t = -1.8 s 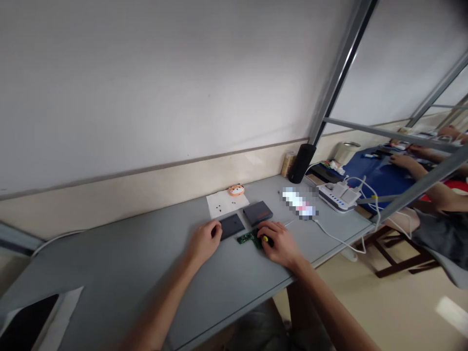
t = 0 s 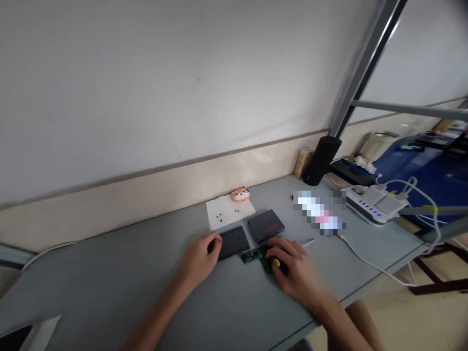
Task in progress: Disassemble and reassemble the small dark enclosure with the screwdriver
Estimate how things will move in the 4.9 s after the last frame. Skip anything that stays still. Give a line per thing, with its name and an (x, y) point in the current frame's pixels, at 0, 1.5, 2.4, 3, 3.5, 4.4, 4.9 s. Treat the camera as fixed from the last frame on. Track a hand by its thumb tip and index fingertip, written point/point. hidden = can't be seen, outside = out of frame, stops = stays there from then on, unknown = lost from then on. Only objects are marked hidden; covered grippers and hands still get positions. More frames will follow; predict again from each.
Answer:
black and yellow screwdriver: (284, 262) (287, 261) (286, 262) (288, 259) (283, 264) (251, 233) (252, 234)
green circuit board: (257, 255) (257, 255) (257, 255) (258, 256) (255, 256) (228, 236) (229, 239)
left hand: (217, 240)/(222, 248) (209, 242)/(213, 249) (203, 238)/(208, 242) (209, 240)/(215, 236) (206, 240)/(211, 239) (209, 244)/(212, 243) (209, 243)/(213, 240)
right hand: (276, 258)/(267, 261) (273, 259)/(267, 263) (273, 261)/(267, 263) (273, 255)/(267, 258) (263, 270)/(259, 262) (235, 247)/(231, 241) (240, 251)/(233, 238)

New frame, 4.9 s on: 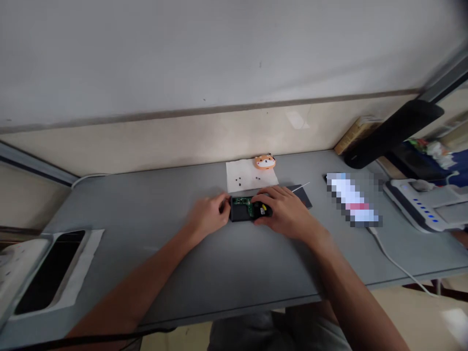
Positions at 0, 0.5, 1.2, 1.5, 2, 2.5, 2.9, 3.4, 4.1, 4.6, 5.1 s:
black and yellow screwdriver: (271, 206) (272, 205) (272, 205) (272, 205) (263, 209) (286, 191) (290, 191) (282, 178) (292, 180) (291, 186) (280, 193)
left hand: (225, 203)/(228, 201) (224, 203)/(228, 201) (226, 204)/(229, 201) (225, 204)/(228, 202) (228, 200)/(234, 193) (242, 218)/(248, 197) (242, 220)/(252, 200) (246, 221)/(253, 201) (247, 220)/(251, 200) (246, 215)/(244, 192) (243, 207)/(243, 208)
right hand: (255, 218)/(250, 204) (259, 215)/(253, 207) (258, 214)/(252, 205) (258, 216)/(252, 207) (248, 220)/(245, 209) (281, 191)/(274, 187) (299, 181)/(290, 183) (284, 175)/(279, 176) (313, 167)/(296, 177) (318, 171)/(297, 182) (307, 172)/(287, 186)

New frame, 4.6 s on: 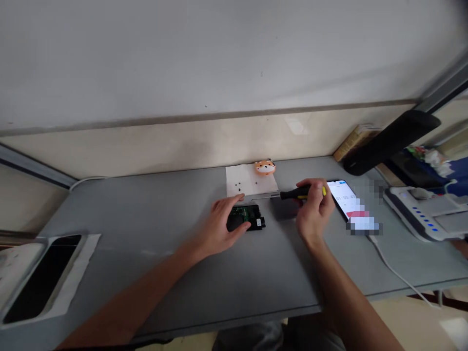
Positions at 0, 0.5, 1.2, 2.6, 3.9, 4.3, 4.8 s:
black and yellow screwdriver: (290, 194) (280, 200) (281, 200) (278, 204) (273, 208) (270, 206) (265, 195)
left hand: (245, 222)/(244, 198) (242, 214)/(242, 215) (243, 215)/(243, 211) (253, 231)/(253, 206) (250, 227)/(250, 217) stops
right hand: (317, 180)/(297, 190) (306, 180)/(286, 194) (306, 180)/(288, 193) (285, 193)/(281, 197) (271, 199)/(271, 203) (266, 200)/(268, 202) (254, 184)/(267, 192)

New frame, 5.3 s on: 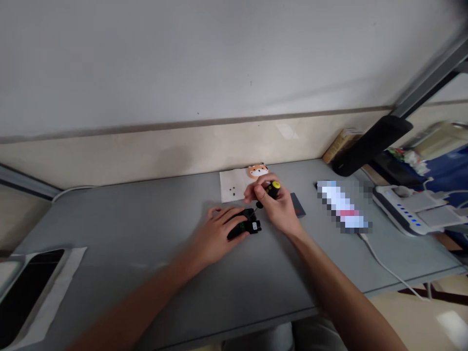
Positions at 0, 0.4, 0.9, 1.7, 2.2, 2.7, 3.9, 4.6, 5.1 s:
black and yellow screwdriver: (265, 197) (265, 197) (270, 194) (275, 193) (277, 193) (273, 195) (271, 190) (275, 195) (276, 194)
left hand: (246, 229)/(247, 221) (251, 225)/(250, 216) stops
right hand: (255, 185)/(260, 190) (277, 175)/(271, 186) (284, 169)/(268, 181) (283, 177)/(272, 187) (285, 169)/(276, 180) (279, 172)/(279, 188) (281, 169)/(279, 178) (276, 171)/(283, 184) (278, 170)/(281, 181)

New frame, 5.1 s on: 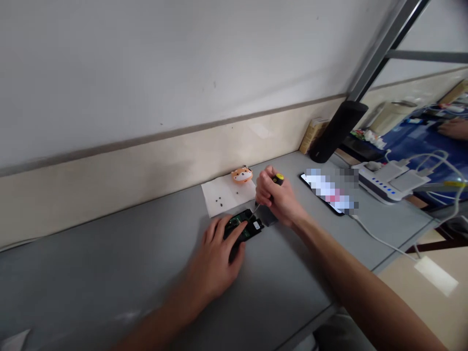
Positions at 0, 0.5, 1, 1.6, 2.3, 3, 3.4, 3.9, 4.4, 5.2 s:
black and yellow screwdriver: (265, 196) (265, 195) (268, 195) (266, 194) (258, 187) (262, 196) (262, 198) (260, 199) (261, 198) (255, 200)
left hand: (238, 241)/(246, 222) (238, 240)/(246, 222) (239, 241)/(246, 223) (238, 241)/(246, 222) (232, 237)/(235, 217) (228, 226)/(229, 229) (229, 227)/(230, 229) (226, 229)/(228, 232) (227, 230)/(229, 233) (226, 233)/(231, 236)
right hand: (262, 170)/(267, 181) (264, 166)/(268, 180) (266, 168)/(271, 182) (261, 173)/(266, 185) (254, 173)/(255, 185) (262, 170)/(261, 191) (262, 173)/(262, 190) (259, 175)/(261, 191) (259, 176)/(262, 192) (259, 176)/(259, 187)

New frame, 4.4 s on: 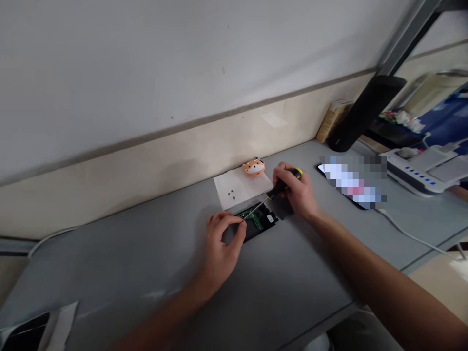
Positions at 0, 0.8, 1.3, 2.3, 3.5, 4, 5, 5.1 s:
black and yellow screwdriver: (275, 191) (270, 193) (262, 192) (262, 195) (238, 190) (250, 193) (250, 199) (249, 200)
left hand: (241, 223)/(243, 226) (240, 225)/(245, 228) (230, 224)/(234, 215) (235, 226)/(241, 218) stops
right hand: (273, 168)/(276, 185) (275, 168)/(273, 179) (263, 174)/(267, 181) (254, 188)/(260, 188) (223, 181)/(236, 185) (238, 179)/(252, 187) (236, 188)/(250, 196) (235, 189)/(248, 197)

